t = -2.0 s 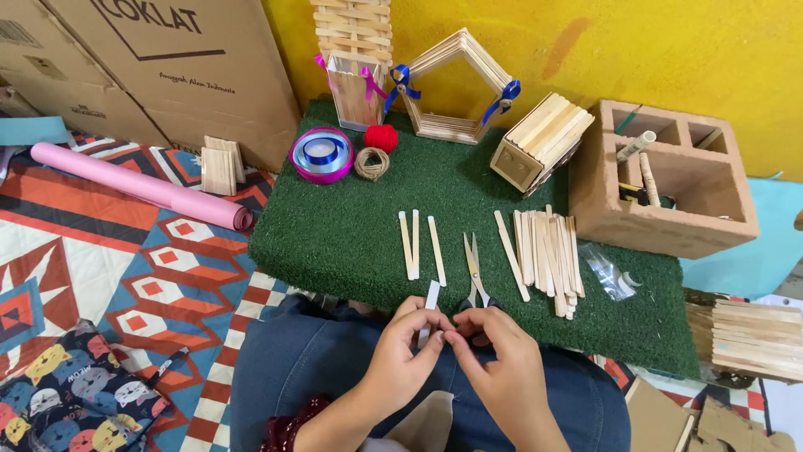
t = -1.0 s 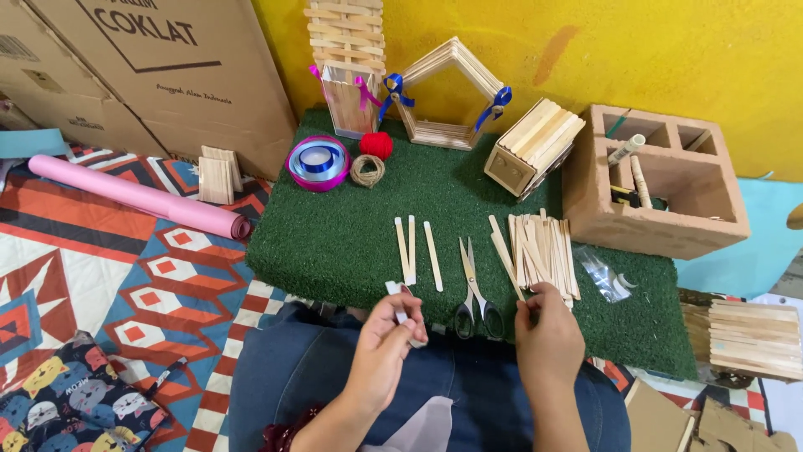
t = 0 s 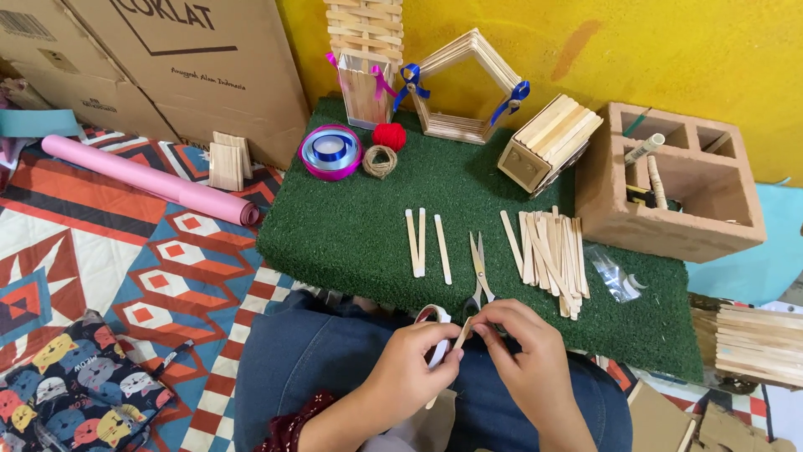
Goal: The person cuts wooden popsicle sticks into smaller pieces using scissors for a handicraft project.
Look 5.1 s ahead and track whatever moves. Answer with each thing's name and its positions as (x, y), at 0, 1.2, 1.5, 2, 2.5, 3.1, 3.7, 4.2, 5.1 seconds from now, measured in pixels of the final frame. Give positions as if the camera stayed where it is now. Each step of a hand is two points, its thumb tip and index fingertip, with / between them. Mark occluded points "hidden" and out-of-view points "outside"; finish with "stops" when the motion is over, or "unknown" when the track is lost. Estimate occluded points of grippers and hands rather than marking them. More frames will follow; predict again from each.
white tape roll: (433, 335) (435, 333) (412, 306) (424, 309) (434, 315) (425, 324) (423, 334) (429, 354) (428, 363)
black-handled scissors: (482, 281) (482, 281) (482, 281) (482, 281) (482, 281) (478, 281) (483, 343) (484, 353) (488, 366)
wooden popsicle stick: (450, 359) (452, 357) (441, 317) (502, 269) stops
left hand: (456, 363)/(464, 345) (455, 358)/(469, 342) (444, 326)/(440, 298) (443, 344)/(441, 283) (445, 341)/(450, 305) (423, 321)/(433, 300) (424, 329)/(431, 298) (436, 348)/(447, 327) (434, 363)/(453, 338)
right hand: (480, 335)/(476, 327) (485, 314)/(483, 286) (446, 358)/(445, 326) (483, 315)/(485, 299) (460, 330)/(460, 321) (478, 318)/(493, 300) (467, 387)/(480, 351) (479, 399)/(486, 361) (484, 430)/(493, 371)

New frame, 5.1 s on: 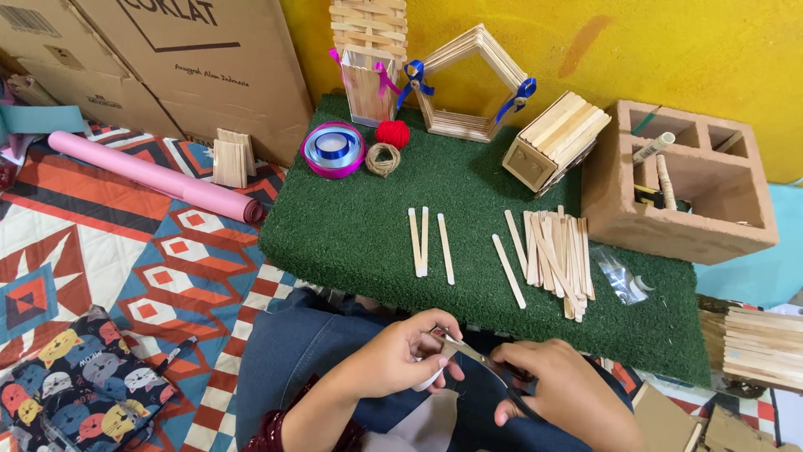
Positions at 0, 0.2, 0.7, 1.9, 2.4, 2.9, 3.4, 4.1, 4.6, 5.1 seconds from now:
white tape roll: (432, 364) (434, 366) (426, 320) (433, 318) (432, 321) (431, 315) (433, 317) (405, 305) (425, 312) (420, 310)
black-handled scissors: (492, 368) (489, 366) (497, 292) (470, 278) stops
wooden popsicle stick: (508, 271) (508, 271) (508, 271) (511, 271) (448, 315) (421, 318) (421, 322) (460, 248) (428, 251) (428, 251)
left hand: (437, 364)/(457, 340) (440, 366)/(457, 341) (416, 318)/(424, 290) (431, 323)/(432, 281) (453, 339)/(455, 304) (443, 323)/(453, 316) (449, 328)/(458, 327) (413, 311)/(399, 264) (432, 337)/(427, 281) (439, 350)/(438, 292)
right hand: (488, 433)/(498, 373) (494, 436)/(496, 370) (494, 325)/(518, 302) (522, 305)/(533, 299) (481, 347)/(498, 330) (468, 349)/(471, 347) (465, 349)/(467, 348) (483, 290)/(485, 282) (442, 317)/(439, 298) (445, 332)/(444, 313)

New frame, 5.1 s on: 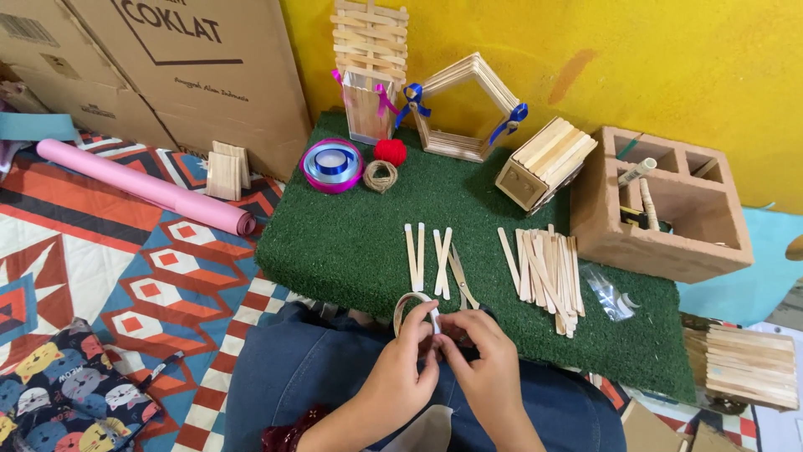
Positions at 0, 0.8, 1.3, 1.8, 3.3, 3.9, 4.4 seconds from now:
white tape roll: (417, 320) (423, 338) (421, 342) (429, 364) (425, 341) (427, 348) (443, 362)
black-handled scissors: (463, 290) (468, 294) (487, 349) (485, 369) (480, 291) (466, 283) (466, 283)
left hand: (434, 360)/(435, 303) (424, 341)/(436, 307) (422, 338)/(435, 312) (432, 368)/(449, 345) (420, 341)/(432, 317) (420, 337)/(430, 312) (446, 368)/(450, 298)
right hand: (440, 343)/(440, 324) (477, 332)/(487, 304) (469, 406)/(486, 349) (490, 425)/(490, 383) (462, 319)/(499, 307) (434, 322)/(434, 318) (457, 321)/(459, 319)

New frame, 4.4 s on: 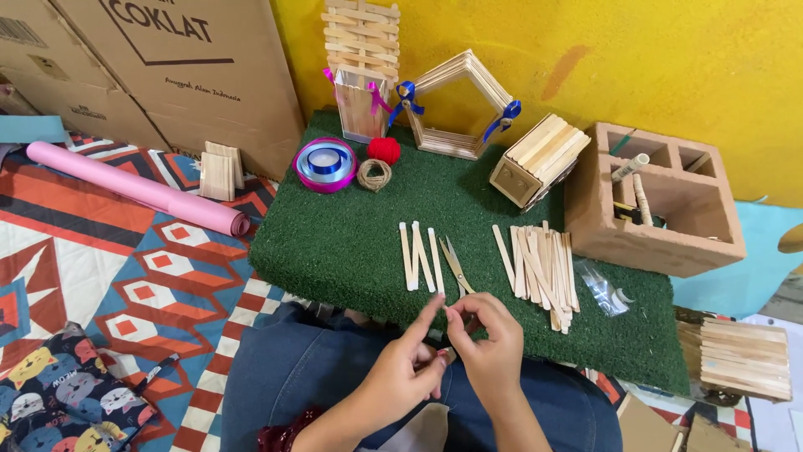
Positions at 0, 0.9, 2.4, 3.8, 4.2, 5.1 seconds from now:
white tape roll: (437, 360) (419, 320) (417, 339) (417, 320) (417, 335) (409, 344)
black-handled scissors: (460, 280) (460, 280) (460, 280) (460, 280) (460, 280) (459, 349)
wooden popsicle stick: hidden (440, 327) (440, 353) (488, 276) stops
left hand: (440, 366)/(442, 296) (438, 334)/(441, 309) (442, 363)/(454, 350) (429, 350)/(437, 306) (422, 336)/(432, 316) (413, 341)/(426, 315)
right hand: (450, 318)/(452, 317) (453, 349)/(470, 327) (454, 345)/(462, 342) (437, 340)/(440, 329) (473, 325)/(482, 302) (456, 403)/(475, 360)

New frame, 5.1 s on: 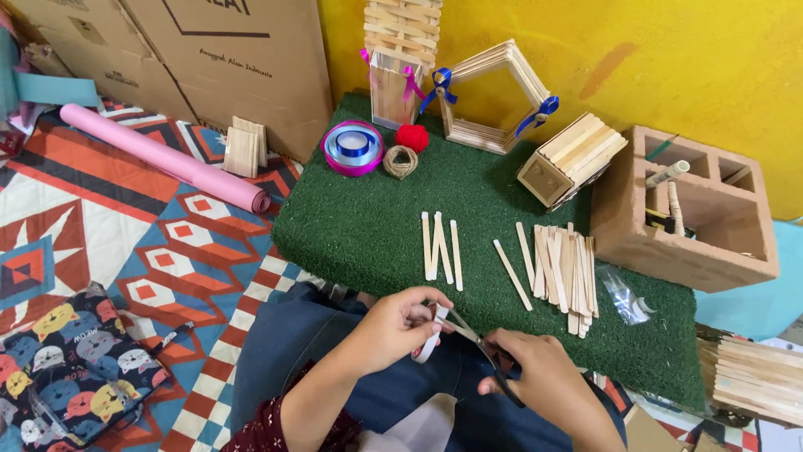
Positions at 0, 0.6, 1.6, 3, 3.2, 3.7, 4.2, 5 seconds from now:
white tape roll: (429, 334) (436, 352) (431, 340) (467, 373) (452, 345) (451, 324) (445, 316) (445, 317)
black-handled scissors: (481, 344) (487, 356) (506, 315) (474, 275) stops
wooden popsicle stick: (512, 275) (512, 275) (512, 275) (512, 275) (517, 276) (464, 302) (438, 308) (440, 325)
left hand: (433, 331)/(449, 307) (447, 358)/(459, 336) (433, 347)/(448, 316) (469, 375)/(451, 277) (453, 345)/(456, 280) (465, 337)/(470, 301) (441, 312)/(454, 302) (454, 330)/(467, 319)
right hand: (471, 397)/(492, 358) (484, 409)/(490, 367) (497, 361)/(523, 328) (473, 302)/(473, 299) (518, 292)/(525, 278) (489, 328)/(501, 303) (490, 332)/(487, 327) (481, 330)/(478, 327)

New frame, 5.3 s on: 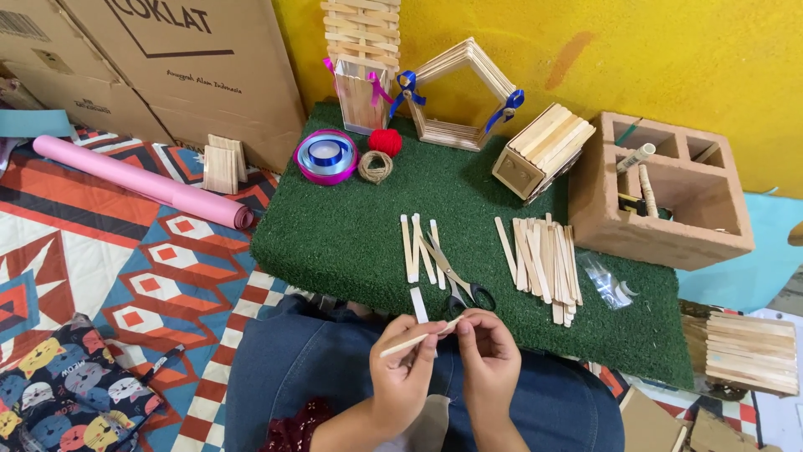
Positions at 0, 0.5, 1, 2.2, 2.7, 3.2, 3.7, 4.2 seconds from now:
white tape roll: (420, 316) (421, 313) (421, 317) (415, 310) (408, 304) (403, 301) (404, 301) (418, 310)
wooden popsicle stick: (420, 338) (419, 341) (408, 321) (445, 245) stops
left hand: (439, 338)/(448, 326) (435, 341)/(446, 330) (420, 324)/(432, 314) (418, 320)/(416, 288) (410, 316)/(408, 285) (405, 314)/(404, 281) (407, 313)/(407, 282) (423, 327)/(421, 288)
right hand: (460, 327)/(461, 326) (462, 324)/(479, 295) (456, 322)/(472, 298) (537, 300)/(528, 298) (663, 305)/(669, 304) (670, 306)/(668, 305) (665, 288)/(665, 326) (637, 301)/(641, 275)

